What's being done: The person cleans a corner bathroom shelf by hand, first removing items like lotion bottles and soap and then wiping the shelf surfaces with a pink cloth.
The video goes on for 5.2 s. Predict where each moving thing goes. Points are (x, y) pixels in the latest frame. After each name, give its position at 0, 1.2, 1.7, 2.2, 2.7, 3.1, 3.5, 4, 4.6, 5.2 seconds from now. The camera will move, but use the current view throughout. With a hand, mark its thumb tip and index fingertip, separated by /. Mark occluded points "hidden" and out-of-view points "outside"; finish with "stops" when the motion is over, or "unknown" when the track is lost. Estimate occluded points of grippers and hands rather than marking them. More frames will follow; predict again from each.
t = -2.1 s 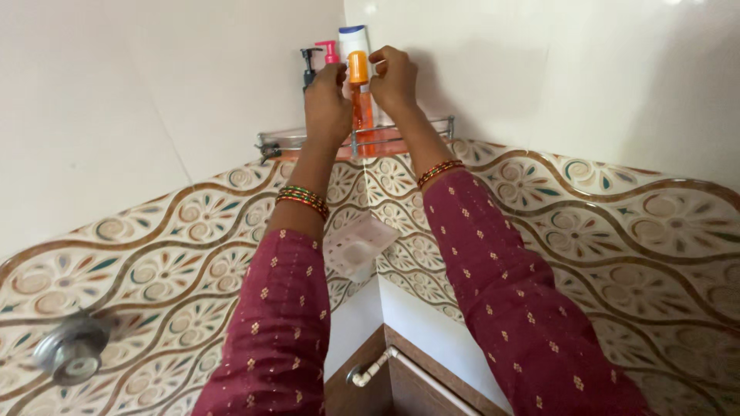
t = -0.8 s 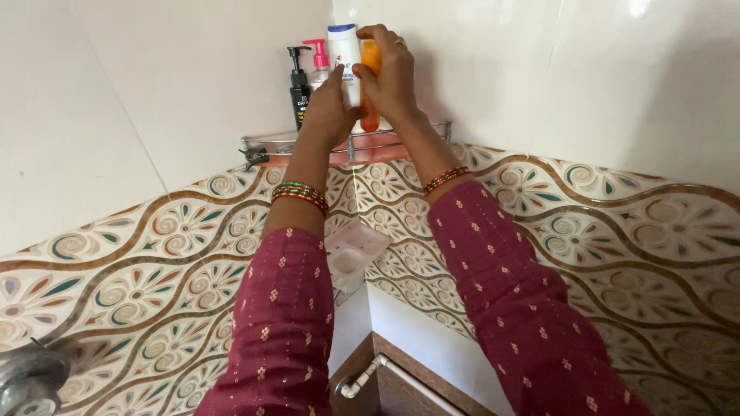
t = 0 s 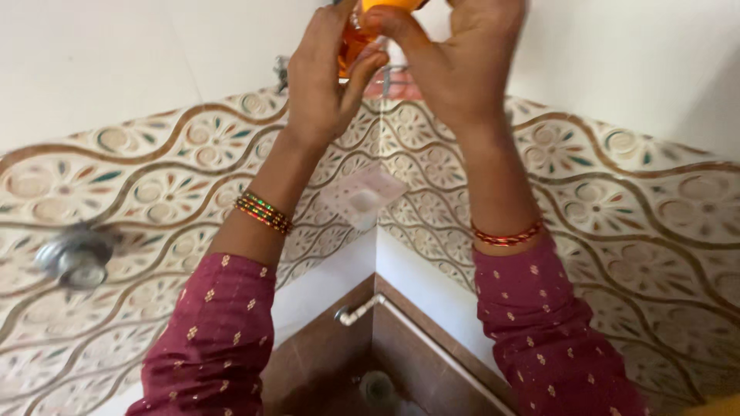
orange bottle with orange cap: (364, 29) outside outside outside outside outside outside stops
left hand: (382, 55)/(355, 5) outside outside outside outside outside outside (300, 358)/(290, 327) (360, 77)/(340, 37) (358, 35)/outside

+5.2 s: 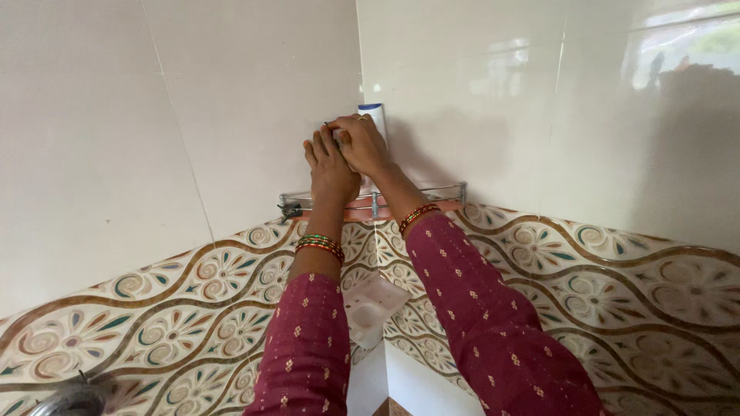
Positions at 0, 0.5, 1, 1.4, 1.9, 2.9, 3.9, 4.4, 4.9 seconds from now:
black pump bottle: (328, 160) (333, 143) (334, 149) (328, 149) (323, 188) outside outside outside outside
left hand: (353, 161)/(339, 128) (353, 171)/(324, 135) (345, 167)/(313, 130) (339, 154)/(319, 123) (342, 177)/(311, 123) outside outside outside outside
right hand: (344, 133)/(330, 125) (344, 151)/(328, 140) (341, 153)/(327, 135) (334, 145)/(328, 118) (327, 126)/(339, 117) outside outside outside outside

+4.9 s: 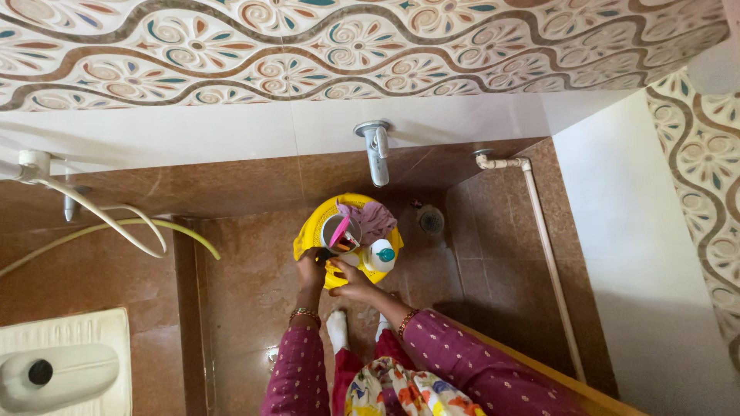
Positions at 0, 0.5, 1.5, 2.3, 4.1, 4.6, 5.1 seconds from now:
black pump bottle: (323, 255) (322, 255) hidden hidden hidden hidden (360, 259)
left hand: (323, 253)/(324, 242) (323, 247)/(319, 236) outside unknown
right hand: (329, 294)/(329, 258) (337, 283)/(335, 250) outside unknown

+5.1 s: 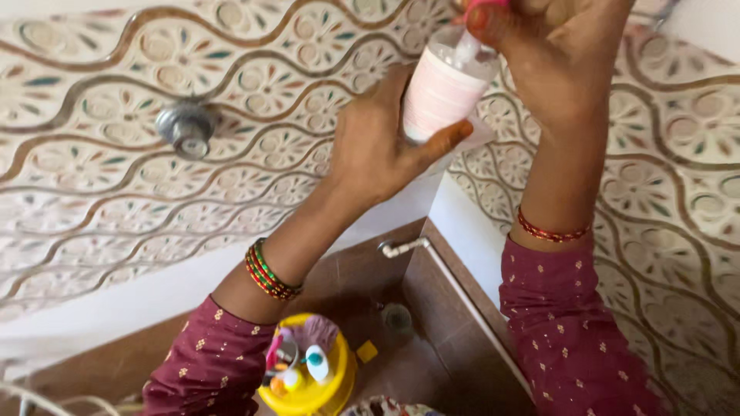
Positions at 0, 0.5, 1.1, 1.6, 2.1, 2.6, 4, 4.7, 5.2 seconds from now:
pale pink bottle with pink pump: (447, 88) (344, 310) (355, 346) (350, 356) (335, 355) (337, 356) (322, 373) (317, 387) (326, 381)
left hand: (463, 128)/(419, 75) (366, 330)/(335, 291) (368, 354)/(347, 341) (364, 362)/(355, 351) (344, 355)/(339, 349) (347, 353)/(334, 348) (321, 378)/(325, 364) (323, 388)/(334, 375) (337, 395)/(338, 386)
right hand: (471, 9)/outside (342, 295)/(336, 267) (356, 346)/(359, 332) (355, 361)/(353, 351) (347, 362)/(340, 356) (347, 367)/(334, 354) (326, 382)/(311, 367) (324, 396)/(312, 382) (338, 389)/(337, 364)

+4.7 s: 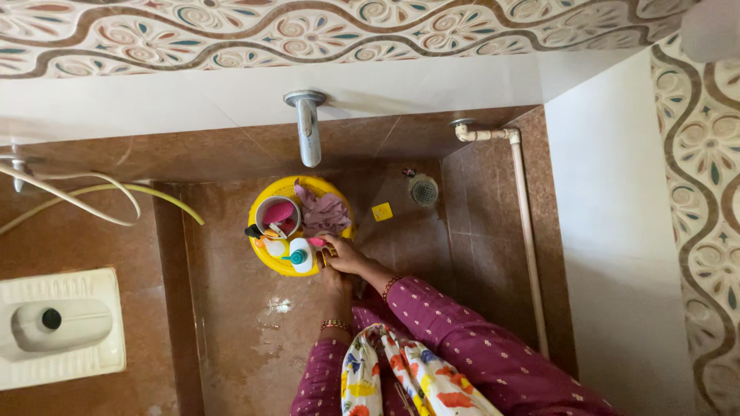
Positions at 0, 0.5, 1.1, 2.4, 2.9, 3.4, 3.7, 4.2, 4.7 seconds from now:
left hand: (323, 247)/(339, 237) (336, 259)/(340, 250) (354, 246)/(362, 242) unknown
right hand: (321, 253)/(313, 234) (339, 256)/(346, 229) (429, 232)/(429, 221) unknown

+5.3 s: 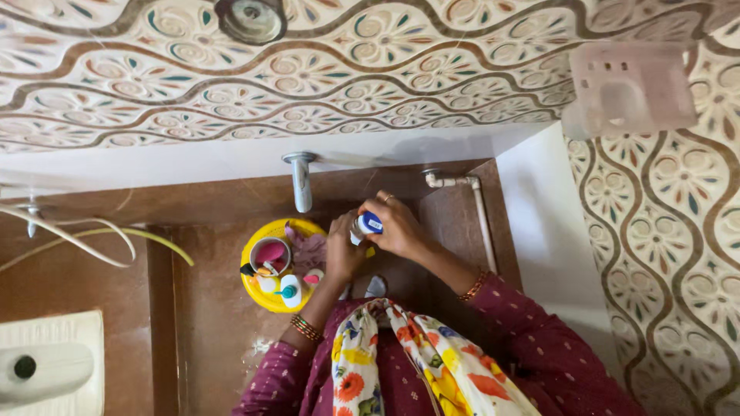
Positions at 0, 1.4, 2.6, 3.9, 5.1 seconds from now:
white Dove bottle with blue cap: (364, 226) (335, 260) (307, 249) hidden hidden
pink cloth: (308, 248) (300, 217) (334, 257) hidden outside
left hand: (368, 239)/(358, 212) (330, 254)/(331, 254) (290, 244)/(307, 237) unknown
right hand: (369, 233)/(363, 211) (298, 214)/(301, 211) (325, 242)/(310, 234) unknown

